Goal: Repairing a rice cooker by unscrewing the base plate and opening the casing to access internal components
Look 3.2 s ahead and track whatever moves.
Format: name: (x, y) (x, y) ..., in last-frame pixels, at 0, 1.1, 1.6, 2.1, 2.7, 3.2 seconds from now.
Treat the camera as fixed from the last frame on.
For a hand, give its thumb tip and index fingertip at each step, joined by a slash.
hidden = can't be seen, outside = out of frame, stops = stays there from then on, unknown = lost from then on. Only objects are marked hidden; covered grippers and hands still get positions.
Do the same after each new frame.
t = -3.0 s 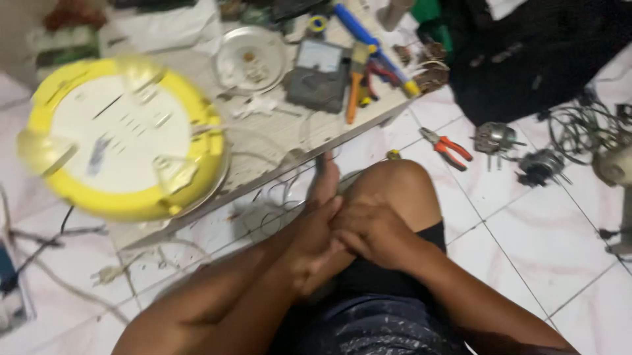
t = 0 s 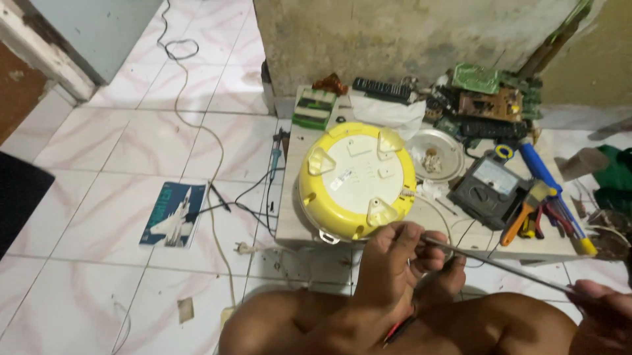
long screwdriver with black and yellow handle: (533, 280) (548, 242) (523, 287) (527, 268) (526, 242) (485, 188)
left hand: (416, 224)/(424, 234) (336, 181)/(320, 172) (339, 173)/(325, 150) (332, 179)/(321, 157) stops
right hand: (594, 302)/(588, 282) (627, 279)/(621, 266) (602, 307)/(552, 300) (555, 281)/(569, 268) (474, 246)/(483, 234) (444, 191)/(439, 195)

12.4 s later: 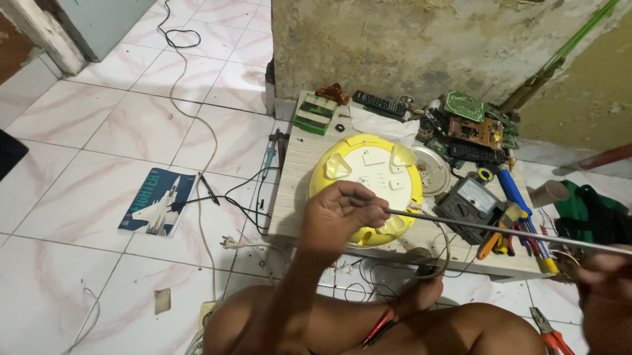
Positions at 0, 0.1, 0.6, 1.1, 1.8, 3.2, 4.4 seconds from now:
long screwdriver with black and yellow handle: (553, 240) (558, 238) (535, 179) (498, 102) (485, 90) (452, 66) (482, 66)
left hand: (381, 212)/(373, 200) (390, 214)/(383, 203) (381, 208)/(359, 169) (355, 195)/(344, 167) (357, 196)/(350, 175) (357, 198)/(350, 177) (355, 199)/(347, 183)
right hand: (588, 252)/(608, 206) (598, 247)/(598, 212) (556, 171)/(576, 171) (460, 114)/(467, 109) (454, 109)/(447, 103) (417, 90)/(423, 86) (472, 31)/(517, 7)

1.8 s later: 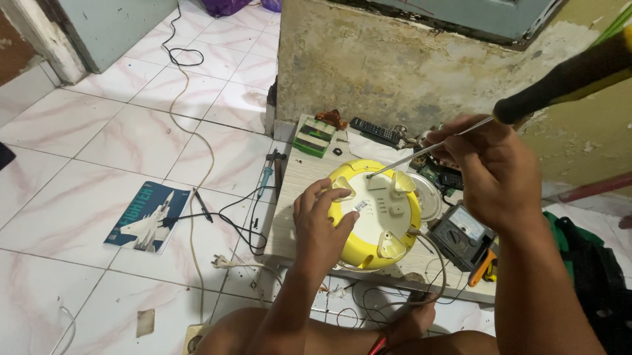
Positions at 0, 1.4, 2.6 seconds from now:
long screwdriver with black and yellow handle: (479, 124) (450, 102) (477, 104)
right hand: (451, 139)/(444, 134) (417, 120)/(423, 117) (470, 73)/(508, 57)

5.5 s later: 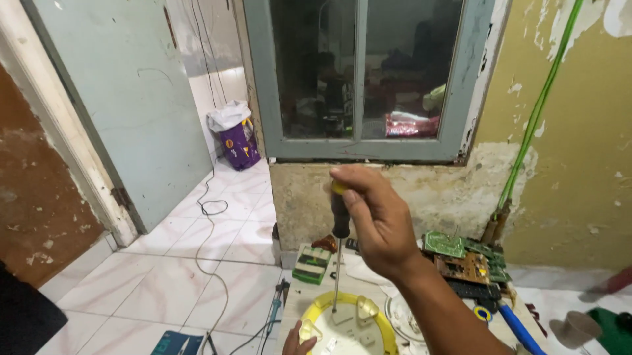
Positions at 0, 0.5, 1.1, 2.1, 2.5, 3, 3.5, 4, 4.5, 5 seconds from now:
yellow and white rice cooker: (348, 330) (348, 337) (349, 338) (351, 351) (350, 352) outside (325, 350) (321, 344) (342, 352) (347, 354)
long screwdriver with black and yellow handle: (339, 247) (341, 254) (332, 255) (335, 262) (328, 265) (326, 274) outside outside outside hidden
left hand: (324, 351)/(320, 340) outside/(318, 340) outside/(317, 343) outside/(313, 344) outside/(312, 343) outside/(306, 340) outside/(266, 351) outside outside outside
right hand: (346, 195)/(334, 176) (334, 198)/(342, 185) (340, 205)/(342, 182) (341, 202)/(349, 218) (340, 217)/(342, 214) (344, 252)/(352, 209) outside outside outside outside

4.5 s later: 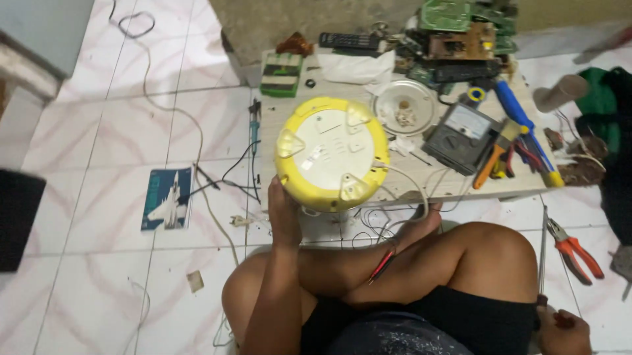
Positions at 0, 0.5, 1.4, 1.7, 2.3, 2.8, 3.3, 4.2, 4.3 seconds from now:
yellow and white rice cooker: (332, 155) (338, 155) (376, 166) (354, 183) (325, 218) (308, 175) (316, 150) (318, 145) (318, 145)
long screwdriver with black and yellow handle: (542, 281) hidden hidden (561, 264) stops
white power cord with plug: (239, 221) (239, 221) (239, 221) (239, 221) hidden hidden hidden (228, 199) (234, 193)
left hand: (292, 182)/(293, 177) (271, 177)/(286, 181) (280, 171)/(308, 164) (255, 185)/(282, 164) (267, 196)/(264, 169) (313, 172)/(307, 137) (321, 142)/(322, 113) (239, 183)/(222, 176) (235, 180)/(238, 181)
right hand: (539, 305)/(553, 321) (451, 183)/(461, 166) (410, 195)/(410, 147) (410, 212)/(400, 158) (410, 259)/(401, 179) (400, 189)/(406, 149) (409, 173)/(408, 159) (406, 152)/(410, 139) (408, 144)/(410, 134)

